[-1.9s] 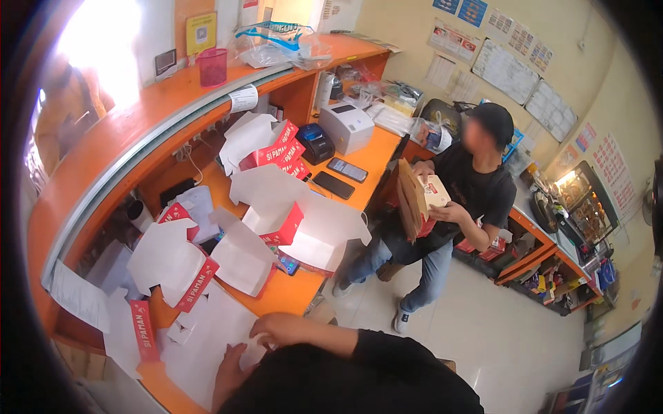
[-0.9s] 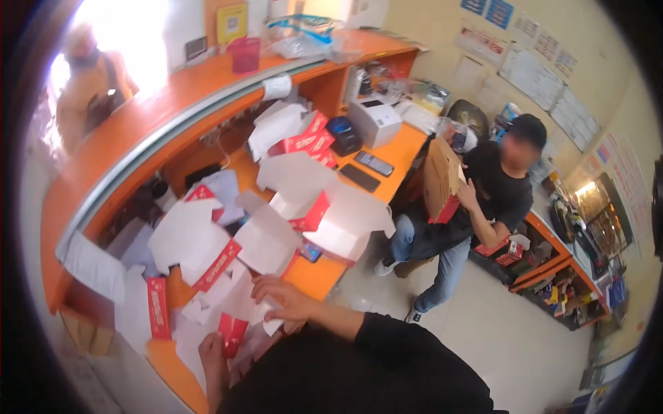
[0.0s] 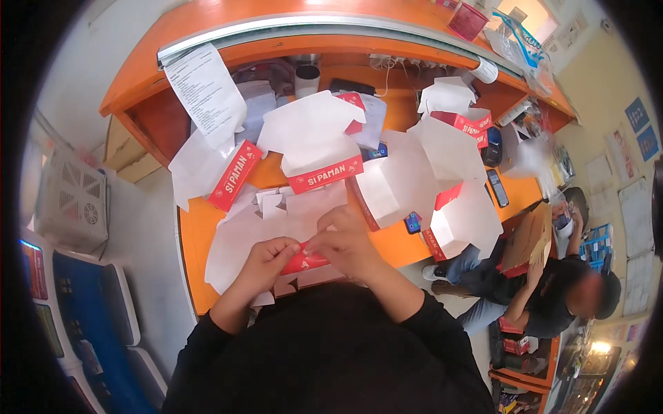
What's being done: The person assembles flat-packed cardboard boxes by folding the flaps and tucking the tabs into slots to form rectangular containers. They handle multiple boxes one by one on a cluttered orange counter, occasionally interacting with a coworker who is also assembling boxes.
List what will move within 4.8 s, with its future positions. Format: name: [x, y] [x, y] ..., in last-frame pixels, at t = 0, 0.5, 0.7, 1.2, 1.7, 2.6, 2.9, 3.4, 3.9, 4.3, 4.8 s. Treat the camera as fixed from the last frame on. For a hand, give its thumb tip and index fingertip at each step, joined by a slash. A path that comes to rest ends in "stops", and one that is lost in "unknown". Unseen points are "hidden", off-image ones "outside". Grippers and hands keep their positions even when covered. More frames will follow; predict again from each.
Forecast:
red and white cardboard food box: [285, 243] [283, 253] [289, 247] [298, 228] [315, 171] [318, 194] [318, 194] [318, 194] [318, 194] [304, 205] [296, 204]
plastic bag with boxed order and receipt: [561, 220] [561, 220] [561, 220] [561, 220] [561, 220] [479, 187] [464, 124] outside outside outside hidden
left hand: [296, 246]/[303, 252] [304, 302]/[309, 299] [312, 305]/[319, 300] [296, 214]/[309, 205] [341, 233]/[335, 251] [481, 169]/[465, 156] [442, 109]/[423, 95] outside [276, 172]/[271, 127] [316, 243]/[317, 224] [308, 200]/[317, 193]
right hand: [314, 252]/[311, 250] [339, 212]/[332, 204] [349, 204]/[340, 192] [378, 278]/[358, 255] [518, 279]/[514, 273] [532, 231]/[517, 209] [528, 158]/[495, 138] outside outside outside [363, 200]/[354, 182]

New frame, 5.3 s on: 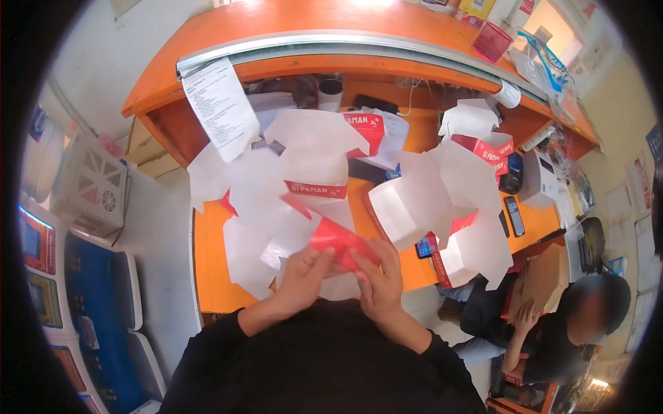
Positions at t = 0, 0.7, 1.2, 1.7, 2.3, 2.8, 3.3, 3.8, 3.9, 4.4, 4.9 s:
red and white cardboard food box: [300, 228] [297, 218] [344, 266] [337, 279] [333, 280] [326, 281] [325, 277] [339, 284] [338, 290] [328, 307] [328, 302]
left hand: [330, 252]/[341, 252] [354, 273]/[365, 268] [328, 303]/[329, 301] [332, 308]/[338, 305] [340, 312]/[341, 311] [337, 309]/[339, 304] [339, 302]/[348, 284] [278, 242]/[285, 230] [275, 249]/[282, 238] [286, 286]/[285, 279] [307, 276]/[304, 268]
right hand: [352, 271]/[352, 251] [357, 268]/[366, 238] [364, 283]/[363, 275] [361, 298]/[357, 299] [356, 301]/[360, 291] [358, 298]/[359, 274] [361, 288]/[369, 268] [371, 305]/[395, 255] [372, 315]/[388, 265] [356, 319]/[380, 278] [351, 319]/[377, 280]

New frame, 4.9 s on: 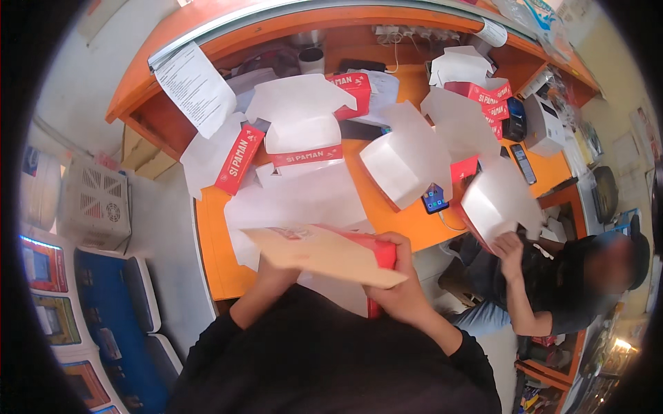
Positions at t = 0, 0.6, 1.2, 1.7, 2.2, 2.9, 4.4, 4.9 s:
red and white cardboard food box: [331, 267] [350, 219] [403, 116] [389, 156] stops
red and white cardboard food box: [292, 202] [292, 202] [292, 202] [279, 214] [280, 215] [309, 245] [261, 174] [317, 227]
left hand: [309, 244]/[305, 237] [315, 292]/[296, 199] [332, 263]/[307, 193] [327, 241]/[328, 242] [309, 230]/[315, 237] [335, 296]/[339, 297] [322, 234]/[339, 229] [333, 267]/[346, 258]
right hand: [358, 283]/[380, 237] [418, 229]/[397, 211] [394, 192]/[443, 151] [361, 233]/[359, 215] [361, 227]/[359, 216] [389, 180]/[383, 168] [341, 237]/[344, 199] [362, 250]/[356, 245]

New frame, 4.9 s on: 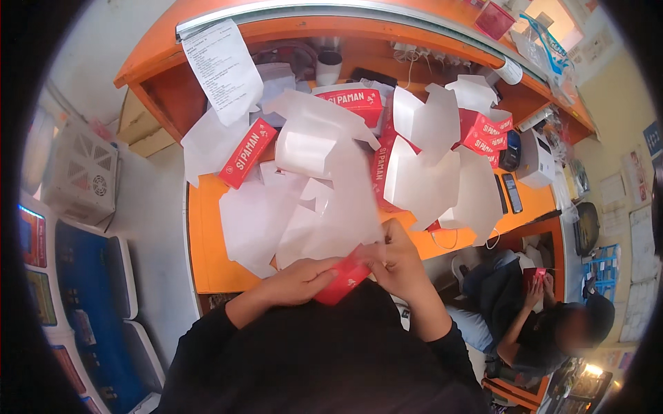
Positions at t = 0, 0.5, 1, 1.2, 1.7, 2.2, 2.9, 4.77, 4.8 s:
red and white cardboard food box: [331, 233] [319, 230] [329, 260] [334, 273] [358, 234] [335, 206] [419, 175] stops
red and white cardboard food box: [254, 223] [254, 223] [254, 223] [254, 223] [254, 223] [254, 223] [289, 216] [312, 250] [308, 254]
left hand: [335, 273]/[347, 265] [345, 280]/[350, 266] [272, 232]/[273, 224] [287, 255]/[286, 252] [290, 288]/[277, 204] [308, 277]/[279, 194] [319, 247]/[317, 246] [321, 284]/[334, 262] [324, 274]/[338, 248]
right hand: [365, 259]/[361, 254] [347, 254]/[369, 228] [368, 275]/[387, 231] [367, 283]/[386, 239] [410, 251]/[402, 223] [360, 268]/[400, 208] [365, 239]/[378, 211] [400, 205]/[384, 190] [405, 209]/[389, 191]

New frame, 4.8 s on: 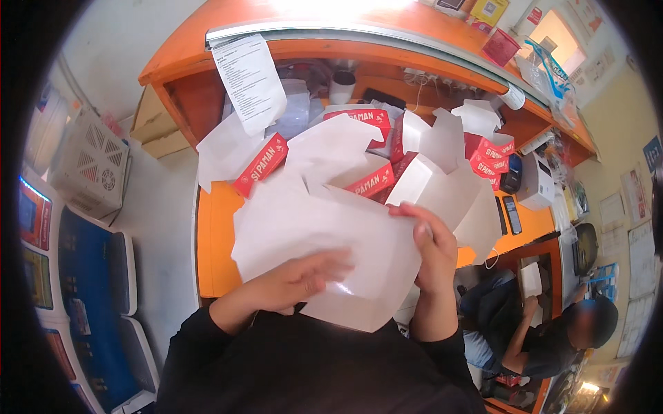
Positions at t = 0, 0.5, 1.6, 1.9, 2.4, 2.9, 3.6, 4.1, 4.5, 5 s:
red and white cardboard food box: [337, 254] [306, 215] [323, 251] [316, 239] [335, 277] [355, 267] [407, 168] [338, 164] stops
red and white cardboard food box: hidden [265, 237] [265, 237] [265, 237] [265, 237] [265, 237] [265, 237] [307, 237] [331, 227] [323, 250]
left hand: [336, 281]/[348, 259] [330, 248]/[347, 244] [332, 285]/[342, 280] [334, 276]/[344, 260] [278, 251]/[283, 247] [306, 273]/[300, 250] [329, 257]/[287, 199] [332, 268]/[333, 264] [307, 232]/[309, 238] [313, 262]/[316, 266]
right hand: [412, 225]/[398, 208] [362, 284]/[364, 266] [355, 276]/[357, 260] [346, 266]/[367, 233] [372, 291]/[387, 246] [397, 282]/[403, 249] [422, 219]/[408, 205] [372, 252]/[376, 229] [382, 250]/[393, 225] [358, 257]/[361, 252]

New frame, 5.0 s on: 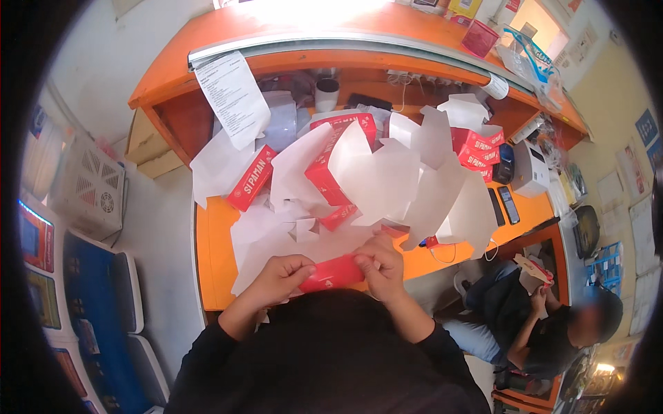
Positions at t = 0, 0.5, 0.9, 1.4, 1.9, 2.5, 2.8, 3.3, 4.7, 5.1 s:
red and white cardboard food box: [311, 254] [303, 264] [341, 274] [389, 315] [439, 312] [471, 344] [470, 345] [458, 338] [389, 345] [353, 294]
left hand: [309, 268]/[313, 272] [311, 276]/[313, 281] [333, 310]/[347, 301] [364, 263]/[382, 251] [445, 331]/[452, 327] [431, 370]/[431, 363] [435, 364]/[434, 359] [445, 354]/[439, 344] [354, 324]/[342, 312] [301, 273]/[301, 258]
right hand: [352, 259]/[354, 254] [340, 278]/[335, 270] [403, 228]/[391, 219] [421, 383]/[402, 353] [454, 344]/[465, 331] [464, 338]/[465, 330] [460, 359]/[464, 357] [458, 348]/[478, 321] [419, 353]/[424, 317] [396, 299]/[397, 267]

